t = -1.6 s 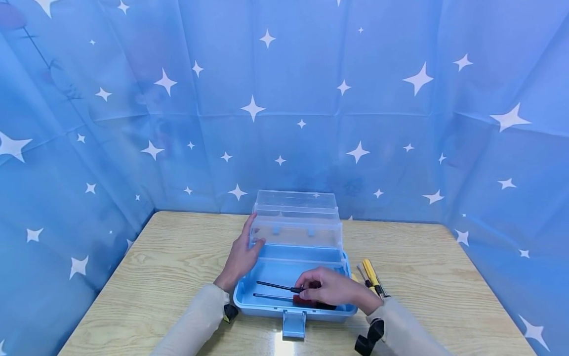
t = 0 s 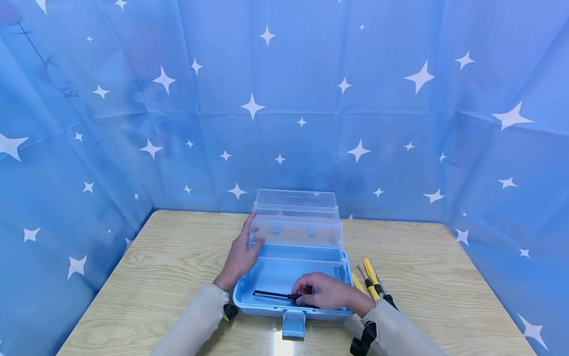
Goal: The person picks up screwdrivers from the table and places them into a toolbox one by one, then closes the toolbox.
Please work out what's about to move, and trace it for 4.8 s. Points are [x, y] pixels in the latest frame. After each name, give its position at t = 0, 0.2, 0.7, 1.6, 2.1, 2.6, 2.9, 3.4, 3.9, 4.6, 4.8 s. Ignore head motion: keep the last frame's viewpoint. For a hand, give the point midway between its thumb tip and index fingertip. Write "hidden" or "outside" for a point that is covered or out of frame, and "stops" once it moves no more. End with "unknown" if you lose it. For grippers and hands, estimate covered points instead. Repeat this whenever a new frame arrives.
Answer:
right hand: [301, 300] [300, 301] [301, 301] [302, 301] [302, 300] [304, 297] [306, 296] [311, 295] [315, 292] [329, 284] [337, 280]

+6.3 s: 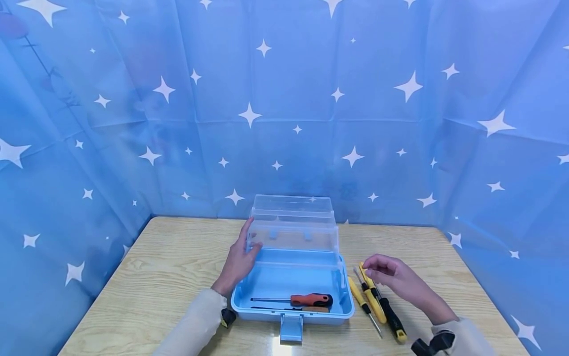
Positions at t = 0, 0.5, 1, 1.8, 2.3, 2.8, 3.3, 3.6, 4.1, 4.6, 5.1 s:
black-handled flathead screwdriver with yellow end: [383, 301] [383, 301] [383, 301] [383, 301] [383, 301] [383, 301] [383, 298] [382, 298] [382, 295] [380, 292] [380, 289]
right hand: [373, 271] [385, 276] [391, 284] [393, 292] [391, 297] [391, 300] [389, 297] [388, 296] [388, 295] stops

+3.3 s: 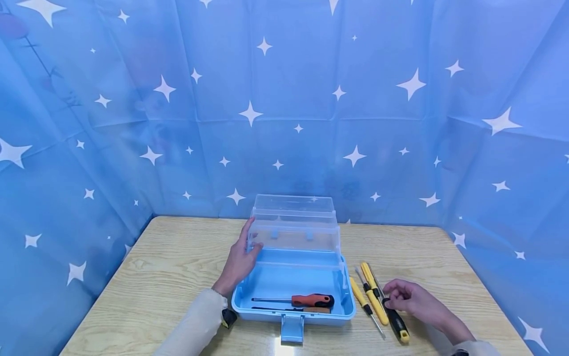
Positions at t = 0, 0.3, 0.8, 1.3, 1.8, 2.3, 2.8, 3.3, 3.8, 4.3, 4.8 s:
black-handled flathead screwdriver with yellow end: [385, 300] [384, 299] [384, 296] [383, 294] [383, 291] [384, 289] [387, 286] [391, 282] [394, 278] [394, 272] [393, 270]
right hand: [392, 298] [391, 297] [390, 296] [389, 295] [390, 292] [392, 289] [394, 286] [397, 282] [399, 278] [399, 269] [396, 266]

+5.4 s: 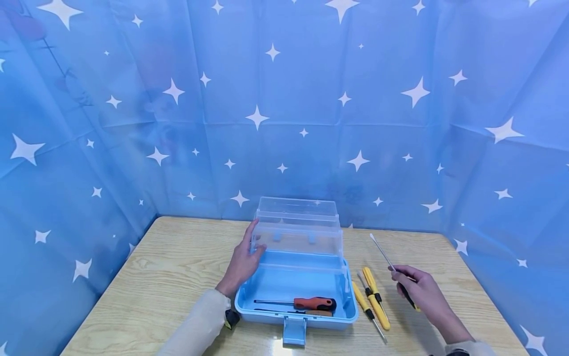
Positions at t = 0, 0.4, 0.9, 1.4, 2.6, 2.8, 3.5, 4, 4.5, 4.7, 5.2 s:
black-handled flathead screwdriver with yellow end: [395, 271] [391, 267] [383, 263] [376, 263] [357, 263] [353, 262] [338, 266] [327, 270] [320, 276] [318, 279] [313, 285]
right hand: [397, 268] [393, 265] [386, 263] [378, 262] [359, 264] [356, 265] [340, 269] [331, 274] [324, 281] [322, 284] [318, 290]

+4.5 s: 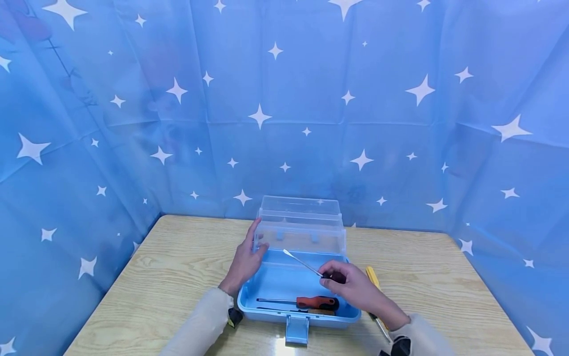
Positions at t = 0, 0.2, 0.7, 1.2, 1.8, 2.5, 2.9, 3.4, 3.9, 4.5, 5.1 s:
black-handled flathead screwdriver with yellow end: [323, 276] [320, 278] [316, 285] [313, 288] [311, 292] [308, 294] [306, 297] [305, 298] stops
right hand: [326, 280] [324, 283] [320, 289] [317, 293] [315, 296] [312, 298] [310, 300] stops

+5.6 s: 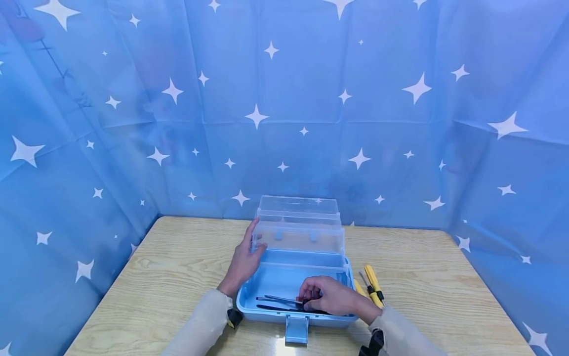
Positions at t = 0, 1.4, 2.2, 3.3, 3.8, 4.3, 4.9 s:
right hand: [309, 304] [328, 291] [349, 273] [371, 260] [379, 258] [384, 258] [383, 262]

